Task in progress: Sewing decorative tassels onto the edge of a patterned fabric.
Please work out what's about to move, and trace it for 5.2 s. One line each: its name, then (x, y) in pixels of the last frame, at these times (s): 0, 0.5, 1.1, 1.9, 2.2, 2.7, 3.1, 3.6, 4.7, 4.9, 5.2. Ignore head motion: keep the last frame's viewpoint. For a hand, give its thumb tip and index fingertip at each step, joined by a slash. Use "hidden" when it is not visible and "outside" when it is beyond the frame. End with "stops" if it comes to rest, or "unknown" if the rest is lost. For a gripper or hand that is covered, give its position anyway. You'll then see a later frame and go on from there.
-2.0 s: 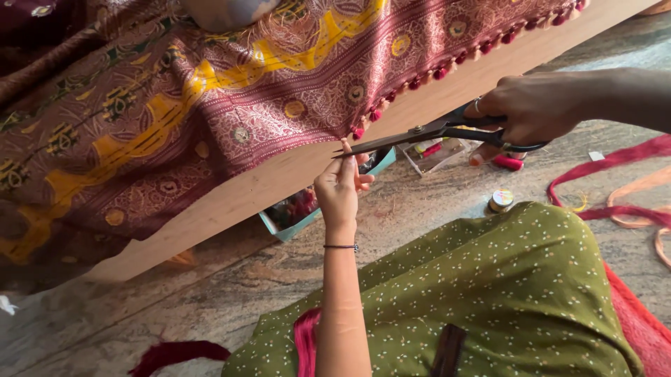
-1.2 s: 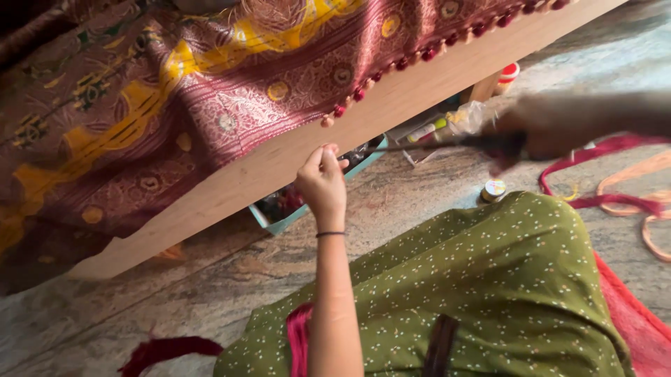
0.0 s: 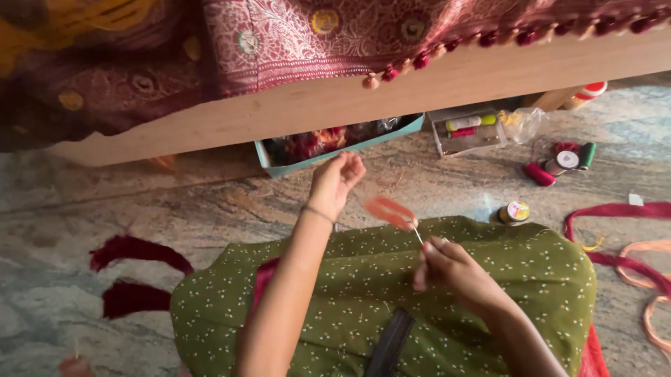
peach thread bundle with needle: (396, 215) (441, 241) (442, 249) (440, 243) (487, 251) (518, 254) stops
crimson thread bundle with needle: (263, 281) (263, 281) (263, 281) (263, 281) (263, 281) (263, 281) (263, 281) (263, 281) (289, 274) (287, 275) (308, 260)
left hand: (348, 152)/(357, 155) (346, 138)/(339, 140) (389, 84)/(395, 109) (401, 88)/(407, 88) (397, 77)/(383, 88) (226, 237)/(233, 229) (137, 349)/(144, 338) (139, 259)/(145, 246) (251, 278)/(247, 278) (247, 276)/(244, 276) (235, 262)/(233, 265)
right hand: (427, 244)/(419, 258) (452, 265)/(445, 279) (447, 274)/(439, 285) (443, 269)/(437, 281) (518, 290)/(510, 292) (450, 307)/(467, 296) outside outside/(250, 369) (286, 354)/(275, 342) (292, 345)/(285, 336) (329, 306)/(325, 298)

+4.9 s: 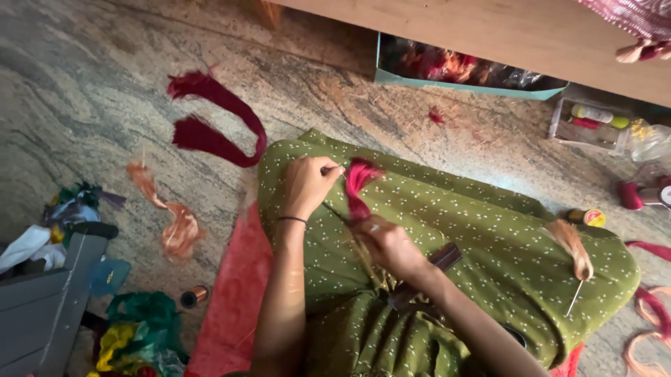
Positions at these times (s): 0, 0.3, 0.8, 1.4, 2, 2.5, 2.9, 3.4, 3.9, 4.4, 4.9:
dark comb: (432, 269) (432, 269) (432, 269) (432, 269) (432, 269) (432, 269) (432, 269) (432, 269) (432, 269) (421, 275) (615, 314)
peach thread bundle with needle: (574, 251) (574, 251) (574, 251) (574, 251) (606, 258) (451, 245) (434, 241) (447, 240) stops
crimson thread bundle with needle: (359, 186) (389, 183) (524, 211) outside (599, 236) (423, 186) (434, 182) (441, 181) (423, 180) (585, 225) outside
left hand: (343, 169)/(338, 168) (336, 153)/(330, 155) (472, 117)/(467, 105) (514, 224)/(521, 215) (568, 206)/(574, 207) (388, 150)/(392, 146) (419, 150)/(424, 142) (420, 156)/(426, 149) (411, 152)/(415, 143) (553, 171)/(558, 170) outside
right hand: (359, 241)/(356, 231) (412, 224)/(411, 216) (550, 186)/(546, 177) outside (605, 293)/(632, 293) (464, 281)/(465, 273) (436, 275)/(433, 263) (461, 264)/(452, 252) (516, 307)/(511, 297) (454, 280)/(448, 270) (611, 331)/(612, 327)

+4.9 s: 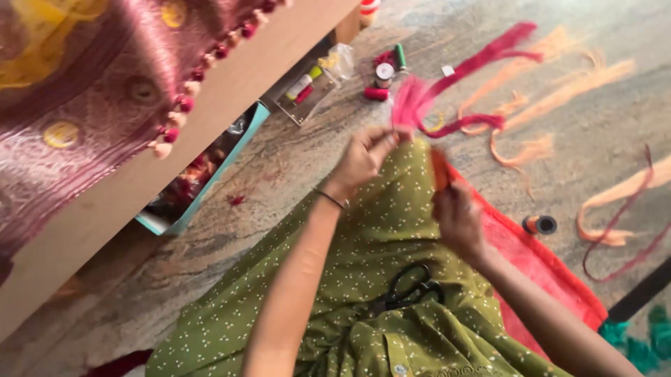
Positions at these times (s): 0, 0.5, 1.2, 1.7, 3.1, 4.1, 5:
dark comb: (440, 176) (465, 151) (449, 124) (427, 163) (427, 137) (398, 157) (393, 192)
crimson thread bundle with needle: (410, 107) (413, 184) (408, 185) (407, 188) (408, 198) (398, 208) (390, 210)
left hand: (395, 137)/(407, 129) (381, 211)/(393, 209) (375, 214)/(385, 211) (377, 219)/(386, 209) (371, 238)/(380, 231) (364, 241)/(373, 235) (353, 249)/(361, 243)
right hand: (432, 205)/(430, 200) (456, 172)/(457, 172) (437, 162)/(439, 155) (434, 173)/(423, 160) (434, 169)/(431, 156) (426, 164)/(421, 156) (429, 188)/(422, 179)

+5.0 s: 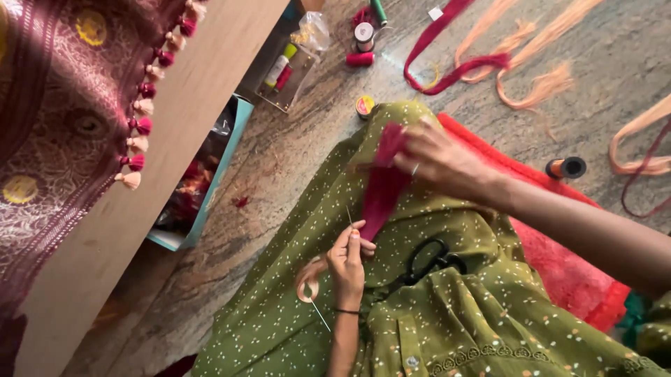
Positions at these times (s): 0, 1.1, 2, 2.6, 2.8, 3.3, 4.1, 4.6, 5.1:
dark comb: (377, 168) hidden (428, 196) (375, 330) stops
crimson thread bundle with needle: (384, 183) (388, 189) (385, 186) (270, 215) (244, 228) (221, 210) (211, 229) (196, 225) (193, 230)
left hand: (353, 233)/(362, 224) (346, 238)/(352, 224) (335, 235)/(340, 220) (239, 221)/(234, 204) (132, 217)/(131, 212) (129, 215)/(151, 228) (106, 225)/(136, 241) (94, 229)/(125, 232) (103, 225)/(132, 231)
right hand: (419, 152)/(408, 144) (452, 137)/(445, 129) (449, 181)/(445, 183) (242, 203)/(242, 206) (203, 197)/(198, 194) (196, 201)/(191, 198) (166, 208)/(160, 205) stops

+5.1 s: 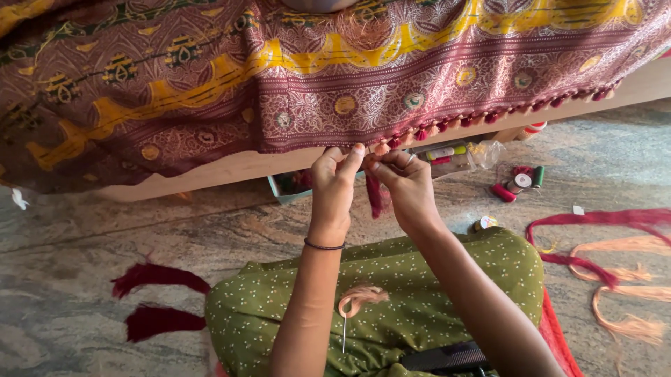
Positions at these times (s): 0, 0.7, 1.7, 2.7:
left hand: (358, 146)/(363, 162) (360, 149)/(349, 174) (365, 146)/(348, 174) (366, 147)/(364, 164)
right hand: (375, 164)/(370, 159) (372, 164)/(369, 157) (382, 166)/(378, 162) (399, 152)/(407, 141)

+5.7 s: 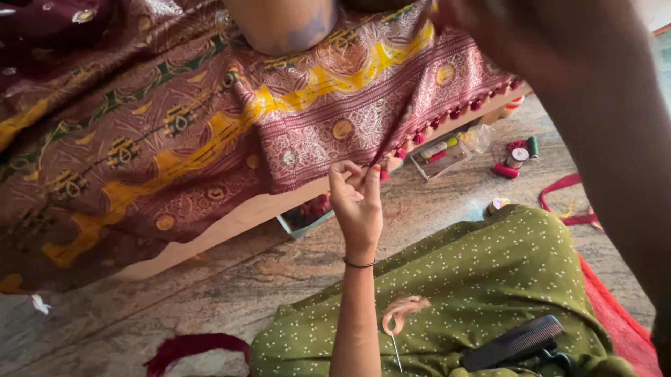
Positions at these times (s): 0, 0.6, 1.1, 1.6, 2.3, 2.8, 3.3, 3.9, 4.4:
dark comb: (512, 343) (512, 343) (512, 343) (512, 343) (512, 343) (506, 366) (481, 355) (446, 180) (432, 160)
crimson thread bundle with needle: (404, 110) (376, 208) (378, 185) (377, 184) (383, 177) (379, 209) (375, 201) (371, 196) (368, 194)
left hand: (376, 170)/(368, 164) (366, 173)/(354, 185) (365, 175)/(355, 181) (379, 171)/(386, 174) (381, 169)/(388, 167) (371, 177)/(380, 173) (362, 173)/(369, 169) (361, 169)/(370, 167) (359, 166)/(369, 164)
right hand: outside/(468, 45) (386, 260)/(391, 261) (370, 167)/(365, 173) (382, 188)/(372, 180) (383, 176)/(374, 175) (499, 360)/(507, 347) (500, 370)/(496, 349) (421, 195)/(408, 189) (400, 180)/(385, 174)

